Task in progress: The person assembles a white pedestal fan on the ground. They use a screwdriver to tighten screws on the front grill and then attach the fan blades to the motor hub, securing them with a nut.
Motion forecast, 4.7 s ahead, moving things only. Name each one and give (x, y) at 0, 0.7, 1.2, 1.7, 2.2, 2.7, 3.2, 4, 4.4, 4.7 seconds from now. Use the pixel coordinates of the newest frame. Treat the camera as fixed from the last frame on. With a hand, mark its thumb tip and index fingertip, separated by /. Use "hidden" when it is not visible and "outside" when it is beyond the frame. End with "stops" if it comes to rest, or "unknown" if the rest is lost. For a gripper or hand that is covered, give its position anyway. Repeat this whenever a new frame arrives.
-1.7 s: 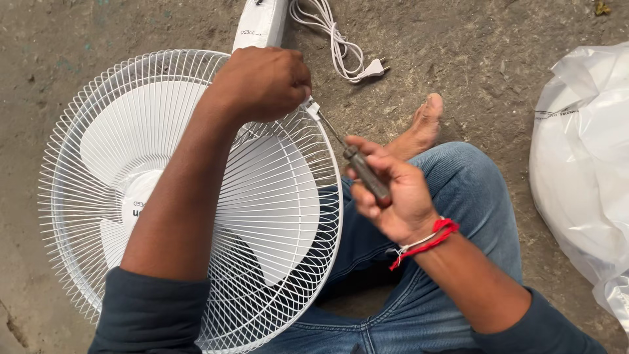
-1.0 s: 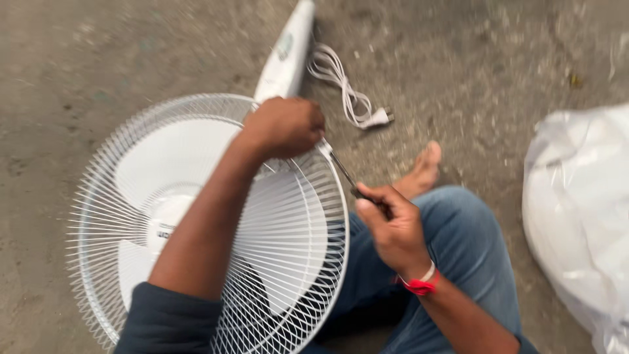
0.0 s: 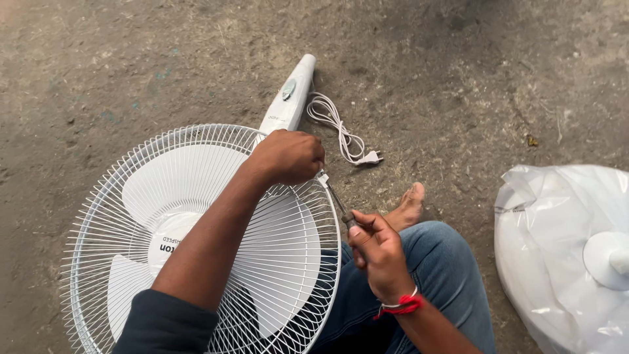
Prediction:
dark-handled screwdriver: (348, 218) (351, 216) (356, 214) (360, 210) (359, 212) (357, 210) (358, 209) (354, 209) stops
white pedestal fan with wire grill: (203, 248) (197, 254) (203, 251) (205, 248) (204, 248) (200, 247) (198, 246) (193, 241) stops
left hand: (313, 161)/(310, 169) (309, 162)/(307, 170) (318, 158)/(312, 167) (319, 155)/(316, 163) (319, 153)/(316, 163) (318, 155)/(315, 163) (316, 154)/(312, 163) (325, 160)/(313, 161) (310, 147)/(309, 157) (312, 147)/(310, 156)
right hand: (354, 228)/(350, 213) (352, 227)/(353, 214) (384, 216)/(363, 213) (363, 229)/(361, 215) (373, 214)/(361, 209) (378, 213)/(364, 205) (356, 222)/(363, 212) (353, 223)/(362, 199) (356, 214)/(358, 200) (353, 216)/(352, 201)

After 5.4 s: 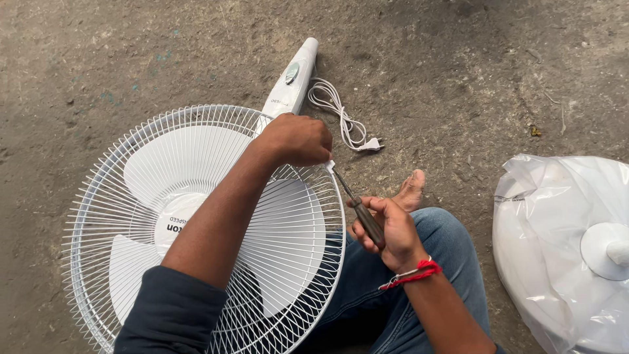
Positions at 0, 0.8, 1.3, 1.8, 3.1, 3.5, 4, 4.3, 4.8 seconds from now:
left hand: (321, 156)/(320, 158) (314, 148)/(316, 155) (316, 148)/(316, 155) (316, 149)/(316, 155) (315, 149)/(314, 156) (315, 149)/(316, 155) (314, 151)/(316, 156) (312, 151)/(313, 154) (309, 146)/(314, 149)
right hand: (375, 198)/(349, 203) (367, 205)/(356, 204) (367, 206)/(358, 203) (358, 216)/(359, 198) (367, 209)/(357, 192) (362, 214)/(364, 200) (370, 217)/(373, 206) (364, 217)/(372, 205) (386, 212)/(383, 193)

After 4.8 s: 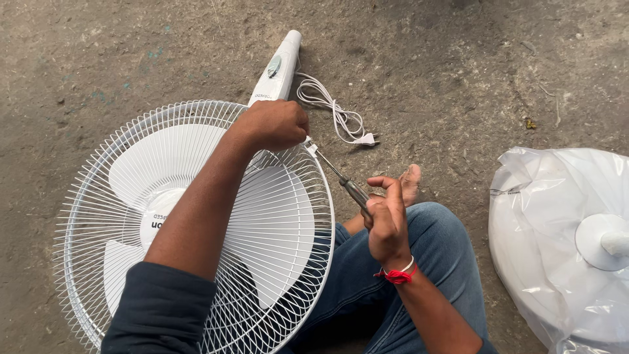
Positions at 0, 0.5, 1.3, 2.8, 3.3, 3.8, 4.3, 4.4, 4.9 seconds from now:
dark-handled screwdriver: (344, 181) (345, 160) (338, 162) (337, 166) stops
left hand: (295, 135)/(300, 139) (290, 125)/(293, 128) stops
right hand: (373, 201)/(370, 182) (384, 165)/(374, 170) (361, 185)/(367, 172) (354, 194)/(361, 168) (361, 181)/(370, 169) (352, 187)/(358, 170) (362, 181)/(361, 166) (361, 180)/(357, 167) (359, 181)/(358, 173)

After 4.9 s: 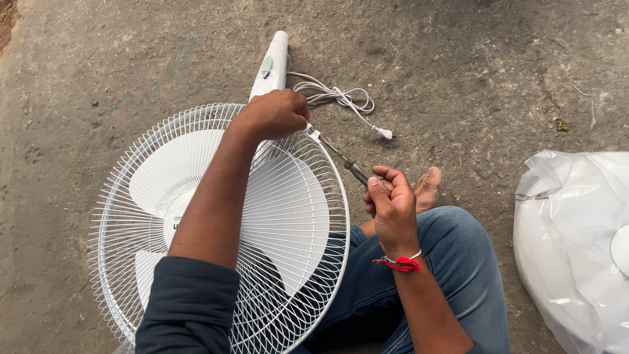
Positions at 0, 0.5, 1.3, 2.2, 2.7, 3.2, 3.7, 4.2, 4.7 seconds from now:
left hand: (300, 124)/(304, 123) (300, 126)/(305, 124) (300, 125)/(304, 124) (319, 140)/(301, 129) (304, 122)/(301, 123) (293, 116)/(305, 122) stops
right hand: (373, 179)/(372, 171) (383, 174)/(372, 166) (379, 174)/(371, 163) (379, 178)/(380, 160) (386, 174)/(375, 168) (380, 174)/(369, 173) (366, 182)/(374, 168) (376, 175)/(366, 170) (370, 179)/(376, 163)

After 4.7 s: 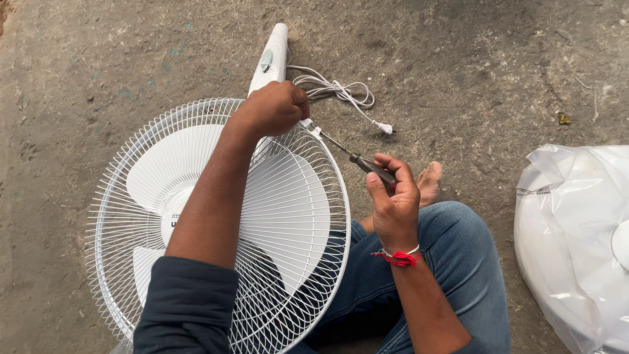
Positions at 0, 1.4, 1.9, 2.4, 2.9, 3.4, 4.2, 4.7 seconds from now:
dark-handled screwdriver: (355, 157) (351, 139) stops
white pedestal fan with wire grill: (218, 225) (215, 192) (215, 195) (214, 197) stops
left hand: (292, 112)/(305, 117) (337, 64)/(333, 102) (335, 48)/(331, 104) (336, 51)/(327, 104) (338, 52)/(326, 105) (339, 56)/(326, 106) (340, 63)/(325, 106) (337, 64)/(322, 105)
right hand: (371, 174)/(376, 158) (374, 149)/(376, 140) (373, 153)/(374, 145) (376, 150)/(379, 145) (384, 147)/(372, 147) (389, 144)/(373, 145) (381, 151)/(387, 142) (382, 153)/(376, 146)

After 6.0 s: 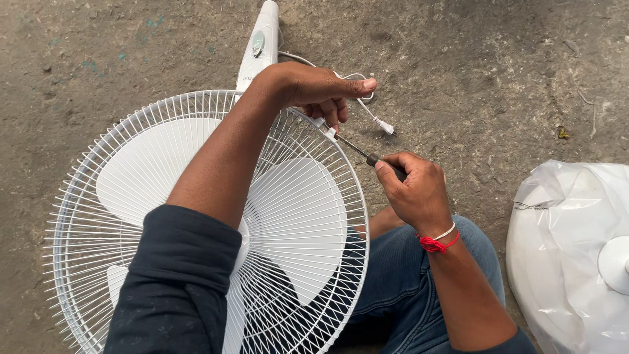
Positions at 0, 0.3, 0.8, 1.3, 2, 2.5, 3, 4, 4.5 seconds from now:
right hand: (380, 163)/(383, 162) (373, 170)/(383, 161) (370, 168)/(383, 155) (360, 168)/(375, 160) (367, 164)/(373, 163) (367, 166)/(374, 166) (370, 168)/(379, 157) (370, 173)/(383, 165) (392, 158)/(380, 159)

